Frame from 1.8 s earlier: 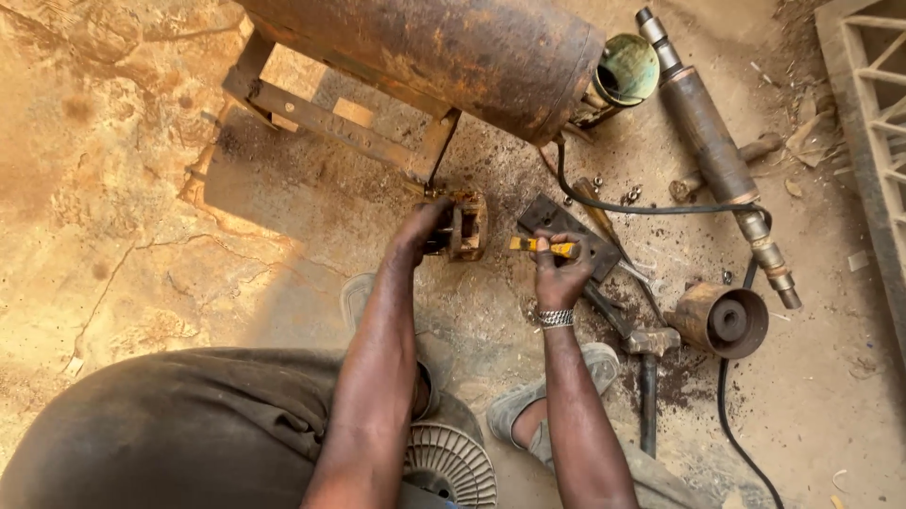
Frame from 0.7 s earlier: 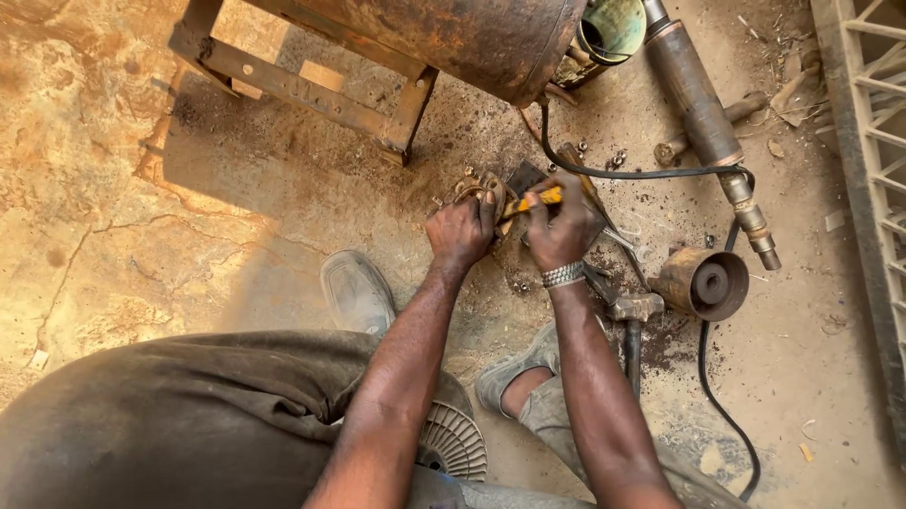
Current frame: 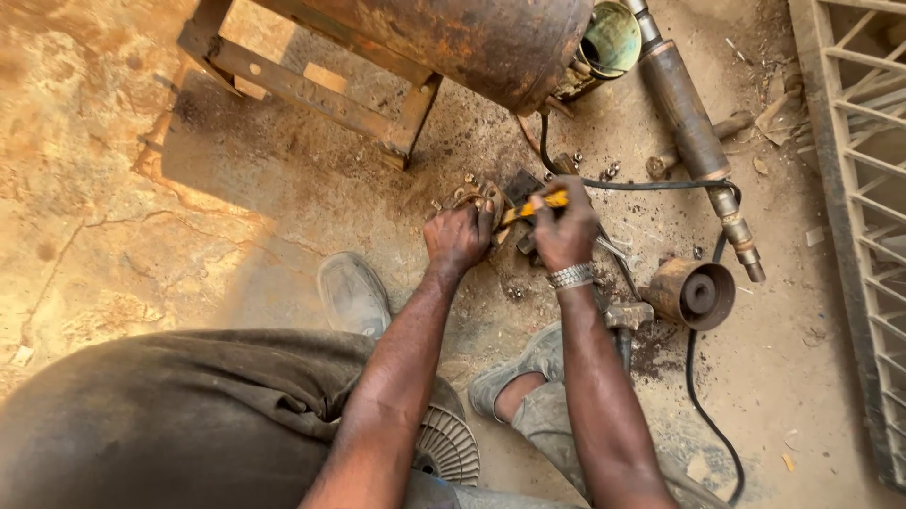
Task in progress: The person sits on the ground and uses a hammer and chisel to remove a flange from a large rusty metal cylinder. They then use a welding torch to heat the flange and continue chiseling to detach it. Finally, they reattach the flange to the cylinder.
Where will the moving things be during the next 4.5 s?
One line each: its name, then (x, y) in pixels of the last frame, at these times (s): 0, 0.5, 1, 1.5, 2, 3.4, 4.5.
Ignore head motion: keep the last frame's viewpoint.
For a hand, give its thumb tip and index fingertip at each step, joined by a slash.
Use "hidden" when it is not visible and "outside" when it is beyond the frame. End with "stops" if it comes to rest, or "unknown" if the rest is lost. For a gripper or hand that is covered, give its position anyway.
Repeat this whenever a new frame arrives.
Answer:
rusty round flanged housing: (481, 209) (444, 211) (442, 216) (440, 231) (463, 248) (458, 234) (498, 212)
yellow utility knife: (535, 206) (526, 224) (510, 231) (491, 208) (521, 225) (545, 303) (545, 303)
left hand: (495, 195)/(480, 215) (434, 178)/(434, 192) (461, 183)/(422, 173) (431, 205)/(427, 220) (460, 227)/(458, 226) (417, 195)/(451, 195) (438, 169)/(487, 160)
right hand: (539, 195)/(550, 184) (531, 211)/(553, 200) (516, 215)/(536, 203) (495, 198)/(505, 187) (515, 210)/(530, 200) (499, 219)/(508, 201) (560, 210)/(555, 175)

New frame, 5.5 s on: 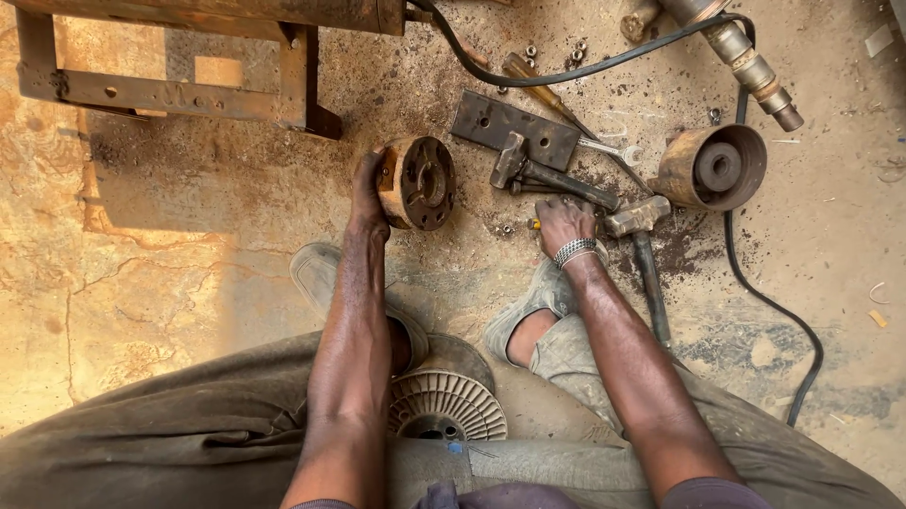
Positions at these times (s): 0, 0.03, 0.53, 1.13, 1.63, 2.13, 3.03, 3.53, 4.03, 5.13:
rusty round flanged housing: (416, 182) (416, 183) (407, 163) (405, 163) (406, 163) (406, 163) (403, 162) stops
yellow utility knife: (537, 223) (537, 219) (481, 134) (469, 169) (470, 164) (469, 158) (466, 154) (476, 154) (483, 152) (465, 165)
left hand: (379, 139)/(389, 143) (378, 140)/(388, 143) (358, 120)/(380, 150) (354, 126)/(364, 140) (353, 123)/(372, 143) (349, 121)/(365, 134) (350, 127)/(365, 137) (350, 127)/(362, 138) stops
right hand: (552, 221)/(543, 209) (552, 218)/(543, 206) (496, 117)/(508, 96) (484, 144)/(474, 141) (473, 141)/(469, 149) (474, 133)/(467, 139) (468, 126)/(468, 137) (475, 130)/(468, 139) (476, 133)/(472, 138) (473, 141)/(472, 141)

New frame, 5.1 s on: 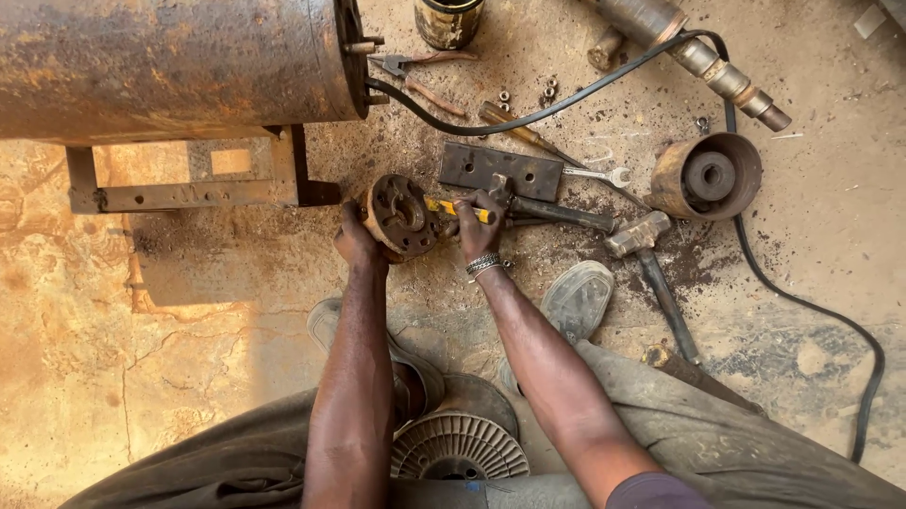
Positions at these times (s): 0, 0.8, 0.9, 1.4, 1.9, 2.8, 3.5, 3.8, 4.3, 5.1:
rusty round flanged housing: (398, 215) (402, 215) (399, 216) (377, 231) (380, 230) (379, 230) (378, 230) (378, 228) (379, 229) (382, 222)
yellow utility knife: (459, 209) (471, 205) (468, 206) (445, 208) (448, 212) (446, 206) (433, 212) (443, 204) (441, 207) (444, 188)
left hand: (347, 191)/(359, 195) (391, 186)/(328, 199) (393, 196)/(350, 194) (355, 213)/(343, 201) (356, 212)/(343, 203) (353, 211)/(339, 199) (352, 208)/(341, 197) (351, 210)/(339, 200) (351, 210)/(340, 199) (358, 203)/(345, 192)
right hand: (463, 186)/(463, 186) (481, 185)/(470, 188) (485, 191)/(470, 192) (458, 203)/(450, 205) (454, 203)/(449, 204) (448, 191)/(447, 193) (441, 188)/(440, 201) (446, 185)/(452, 186) (442, 184)/(451, 184) (445, 171)/(443, 182)

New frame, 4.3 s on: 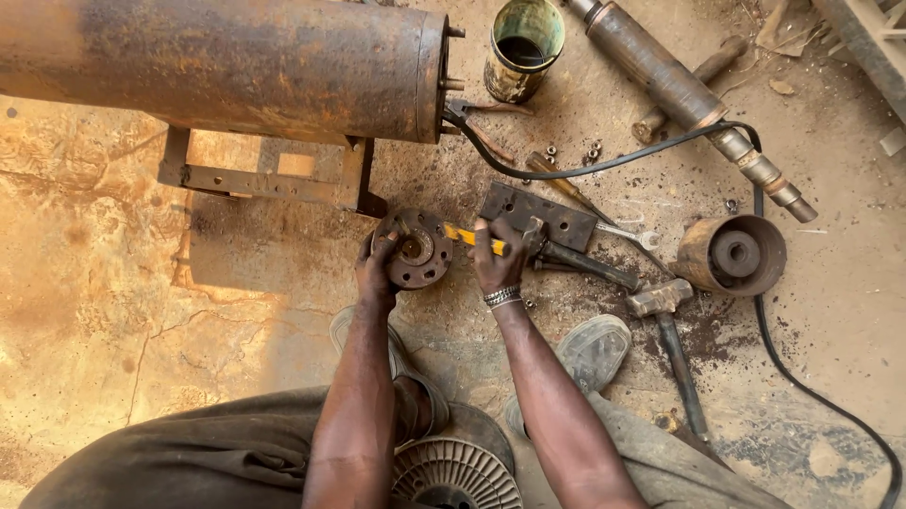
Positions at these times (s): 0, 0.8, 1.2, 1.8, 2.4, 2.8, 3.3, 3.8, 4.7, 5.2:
yellow utility knife: (476, 239) (480, 223) (472, 241) (477, 233) (495, 227) (473, 231) (468, 246) (483, 237) (487, 292) (490, 324)
left hand: (394, 227)/(383, 217) (401, 221)/(387, 211) (401, 221)/(385, 214) (401, 222)/(386, 215) (398, 223)/(385, 218) (399, 225)/(383, 222) (393, 234)/(382, 226) (394, 231)/(383, 225) (361, 228)/(384, 229) (412, 236)/(399, 218)
right hand: (482, 218)/(489, 219) (484, 207)/(480, 218) (480, 211)/(483, 226) (491, 213)/(483, 224) (502, 209)/(493, 223) (478, 211)/(478, 215) (464, 254)/(466, 246) (480, 243)/(478, 239) (448, 264)/(447, 229) (453, 261)/(455, 232)

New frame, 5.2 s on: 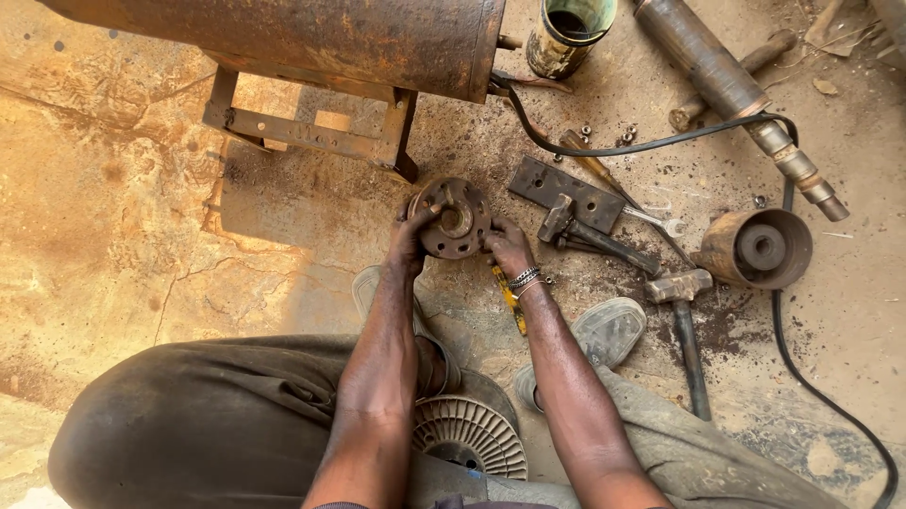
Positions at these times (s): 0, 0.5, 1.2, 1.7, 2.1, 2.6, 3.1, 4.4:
rusty round flanged housing: (450, 218) (627, 266) (659, 256) (622, 232) (605, 234) (596, 240) (642, 197) (642, 197)
flat black power cable: (762, 117) (762, 117) (762, 117) (762, 117) (762, 117) (762, 117) (688, 112) (745, 256)
left hand: (440, 203)/(426, 186) (624, 220)/(604, 167) (640, 265)/(641, 218) (556, 318)/(577, 276) (553, 281)/(550, 224) (531, 216)/(536, 170) (611, 113)/(594, 131) (769, 227)/(774, 129)
right hand: (476, 233)/(479, 205) (635, 269)/(656, 202) (684, 253)/(707, 241) (653, 225)/(662, 212) (636, 237)/(632, 218) (616, 249)/(621, 235) (667, 181)/(678, 139) (823, 285)/(806, 280)

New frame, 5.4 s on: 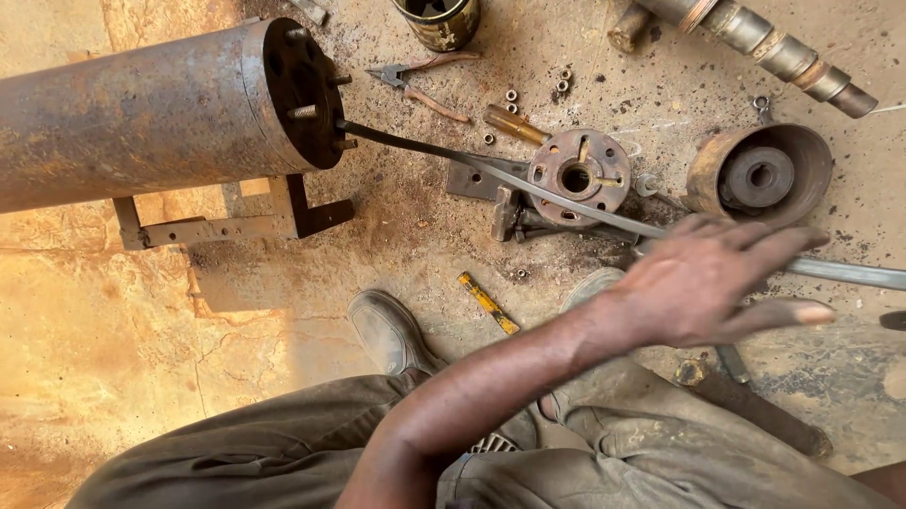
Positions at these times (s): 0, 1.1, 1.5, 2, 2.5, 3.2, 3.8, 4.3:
rusty round flanged housing: (579, 178) (579, 178) (579, 178) (579, 178) (579, 178) (568, 181) (654, 222) (582, 285)
flat black power cable: (637, 228) (446, 275) (273, 289) (242, 272) (276, 283) (302, 269) (309, 267) (276, 275)
left hand: (813, 319)/(824, 226) (306, 283)/(292, 276) (456, 355)/(424, 349) (513, 355)/(483, 350) (499, 323)/(483, 322) (473, 291)/(458, 292) (452, 200)/(459, 234) (521, 199)/(545, 215)
right hand: (796, 325)/(791, 329) (650, 311)/(653, 324) (577, 350)/(583, 350) (522, 355)/(526, 349) (563, 321)/(551, 318) (570, 192)/(591, 176) (627, 269)/(671, 236) (595, 370)/(616, 345)

